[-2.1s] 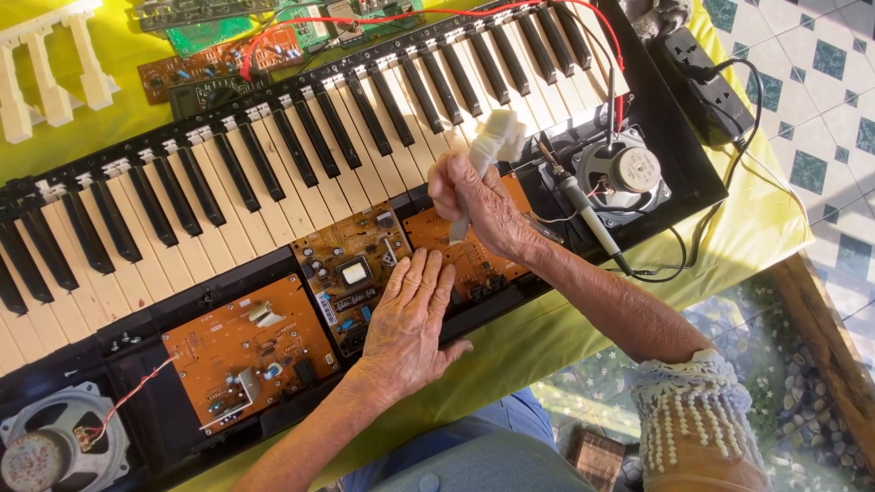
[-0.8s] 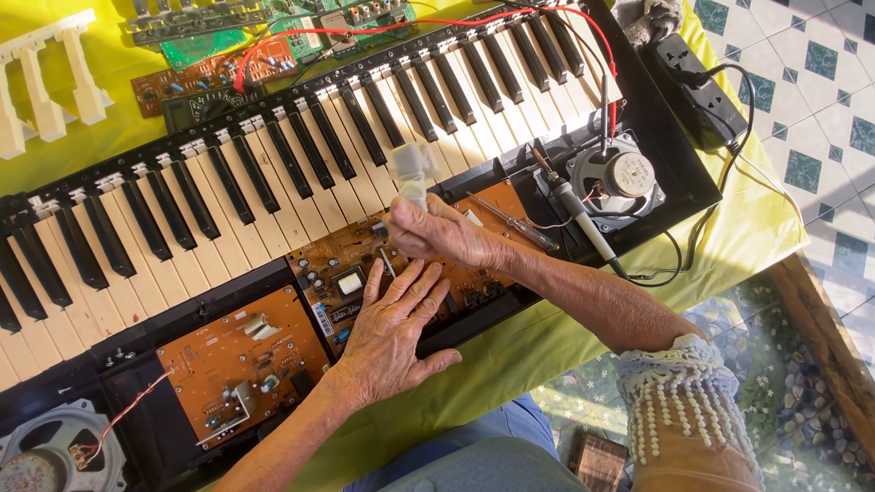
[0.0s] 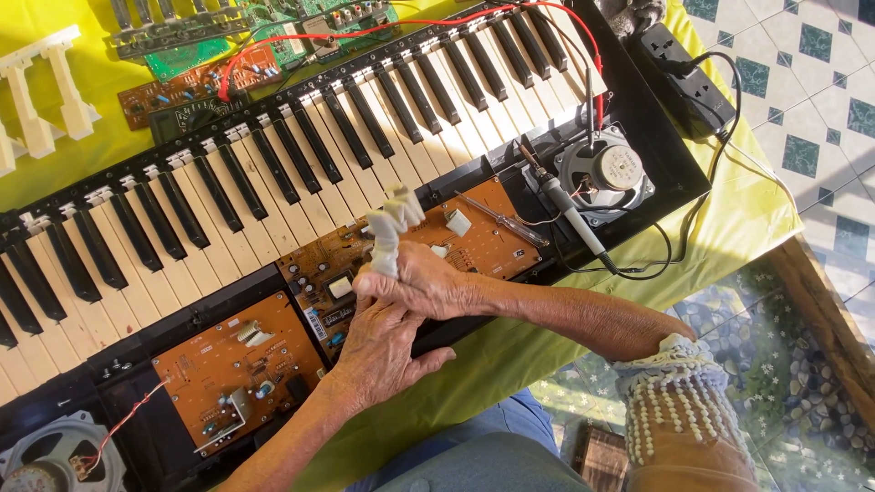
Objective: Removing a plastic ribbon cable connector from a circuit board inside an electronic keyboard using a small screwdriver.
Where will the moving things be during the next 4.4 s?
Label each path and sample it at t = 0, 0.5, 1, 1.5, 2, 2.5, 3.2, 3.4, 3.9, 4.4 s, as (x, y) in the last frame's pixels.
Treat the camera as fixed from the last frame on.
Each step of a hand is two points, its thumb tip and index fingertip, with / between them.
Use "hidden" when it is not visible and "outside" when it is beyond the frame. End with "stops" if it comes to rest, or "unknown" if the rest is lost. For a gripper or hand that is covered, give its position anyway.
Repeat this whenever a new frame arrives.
long crumpled white ribbon cable: (387, 235) (388, 159) (325, 244) (327, 246) (323, 259) (323, 245) (323, 237) (326, 246) (316, 266) (326, 227)
left hand: (454, 352)/(432, 293) (458, 323)/(455, 281) (442, 260)/(436, 255) (423, 259)/(420, 263) (424, 263)/(420, 266) (426, 262)/(426, 257) (434, 256)/(430, 256) (433, 260)/(430, 257) (437, 252)/(430, 255) (427, 254)/(428, 255)
right hand: (364, 280)/(388, 294) (340, 201)/(350, 207) (350, 284)/(359, 249) (461, 304)/(475, 263) (471, 294)/(479, 263) (464, 285)/(475, 261) stops

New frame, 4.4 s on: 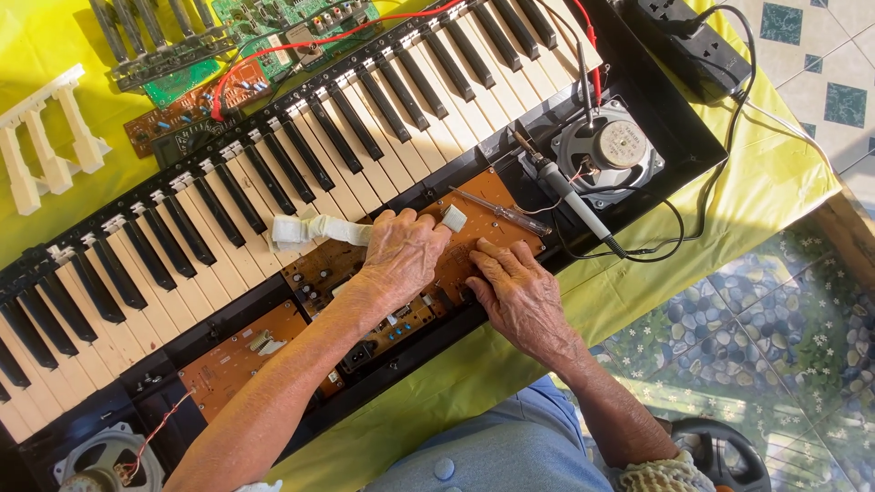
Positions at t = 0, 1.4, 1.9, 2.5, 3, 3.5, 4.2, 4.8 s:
long crumpled white ribbon cable: (325, 230) (318, 245) (380, 156) (395, 196) (343, 222) (345, 230) (338, 241) (334, 244)
left hand: (429, 247)/(430, 248) (433, 250)/(421, 255) (417, 221)/(426, 227) (451, 309)/(424, 272) (478, 341)/(446, 259) (485, 339)/(453, 269) (484, 335)/(454, 269) (486, 333)/(457, 279)
right hand: (467, 276)/(474, 256) (467, 279)/(471, 258) (439, 246)/(455, 238) (403, 245)/(406, 254) (381, 232)/(416, 254) (371, 244)/(395, 274) (368, 270)/(384, 276) (355, 260)/(388, 283)

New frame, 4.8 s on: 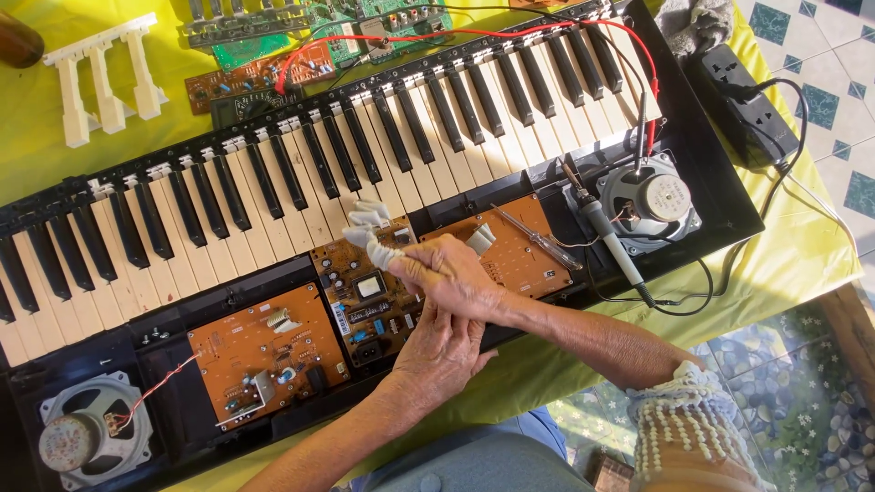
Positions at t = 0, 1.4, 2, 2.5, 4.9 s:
long crumpled white ribbon cable: (372, 241) (382, 228) (375, 282) (371, 267) (405, 243)
left hand: (496, 355)/(478, 296) (520, 339)/(515, 287) (534, 320)/(532, 290) (531, 322)/(525, 298) unknown
right hand: (390, 260)/(416, 288) (391, 231)/(398, 263) (392, 322)/(483, 250) (391, 300)/(419, 308) (435, 265)/(434, 262)

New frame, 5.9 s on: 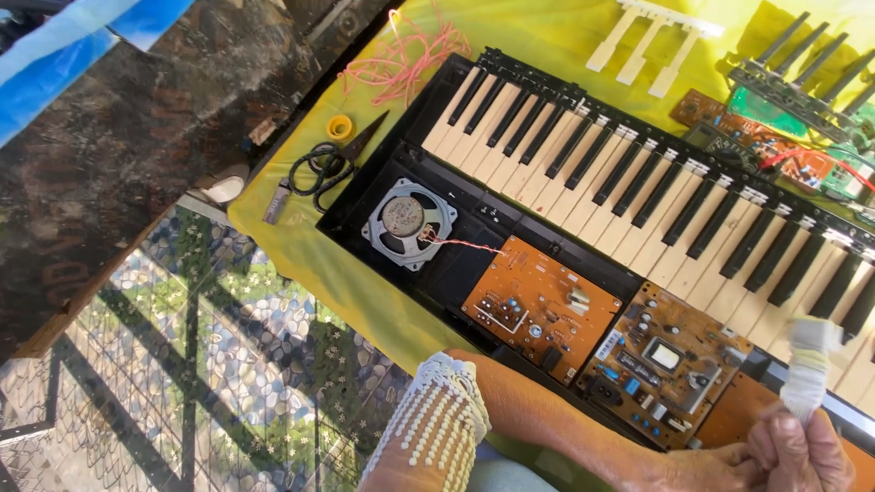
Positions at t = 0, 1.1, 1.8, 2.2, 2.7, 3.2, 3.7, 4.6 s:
long crumpled white ribbon cable: (807, 376) (831, 365) (716, 327) (689, 324) (680, 315) (700, 312) (702, 314) (703, 322)
left hand: (754, 487)/(768, 485) outside (780, 442)/(776, 442) (753, 443)/(730, 429) (738, 436)/(726, 428) (753, 444)/(736, 430) (760, 447)/(738, 429) (771, 462)/(738, 435)
right hand: (780, 414)/(772, 422) (806, 404)/(811, 441) (799, 485)/(819, 489) (775, 470)/(810, 489) (785, 472)/outside (766, 474)/outside (756, 479)/(764, 488) (754, 481)/(763, 487)

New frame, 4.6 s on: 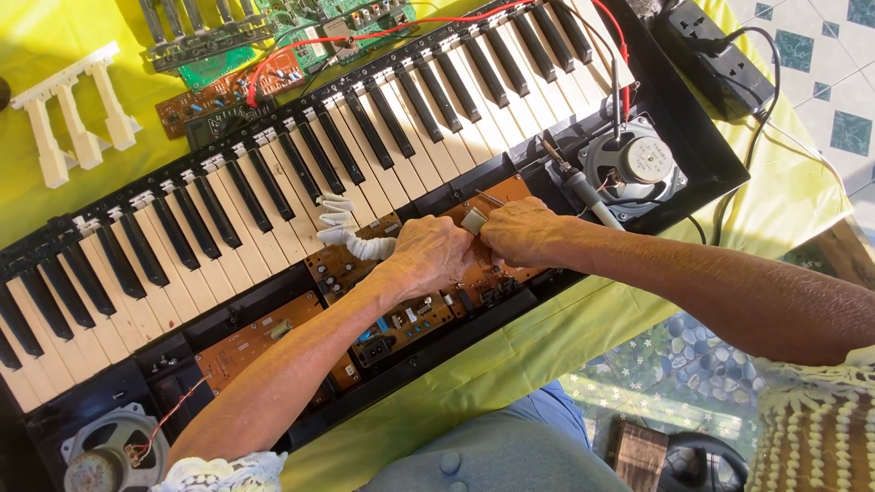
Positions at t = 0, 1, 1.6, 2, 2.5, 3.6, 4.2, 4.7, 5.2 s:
long crumpled white ribbon cable: (347, 238) (341, 251) (343, 240) (343, 253) (341, 259) (337, 226) (336, 212) (345, 198) (351, 202)
left hand: (473, 254)/(452, 260) (466, 251)/(458, 250) (467, 254)/(458, 258) (461, 253)/(459, 254) (467, 252)/(459, 251) (458, 248)/(454, 249) (442, 255)/(443, 244) (441, 253)/(439, 242) (443, 243)/(439, 254)
right hand: (498, 259)/(506, 254) (497, 260)/(503, 253) (495, 258)/(501, 250) (495, 259)/(502, 252) (499, 259)/(504, 251) (502, 256)/(507, 259) (477, 225)/(480, 232) (493, 230)/(498, 232) (470, 251)/(475, 250)

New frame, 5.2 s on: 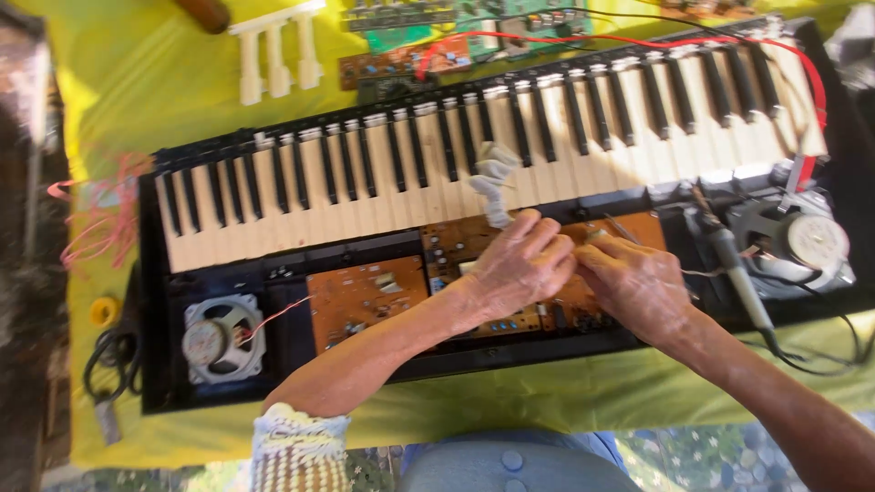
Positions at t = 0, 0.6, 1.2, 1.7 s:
long crumpled white ribbon cable: (492, 184) (507, 181) (523, 187) (536, 184)
left hand: (566, 250)/(557, 259) (563, 239)/(560, 251) (572, 241)/(574, 245) (571, 276)/(564, 289)
right hand: (582, 268)/(587, 268) (596, 248)/(601, 241) (629, 235)/(641, 237) unknown

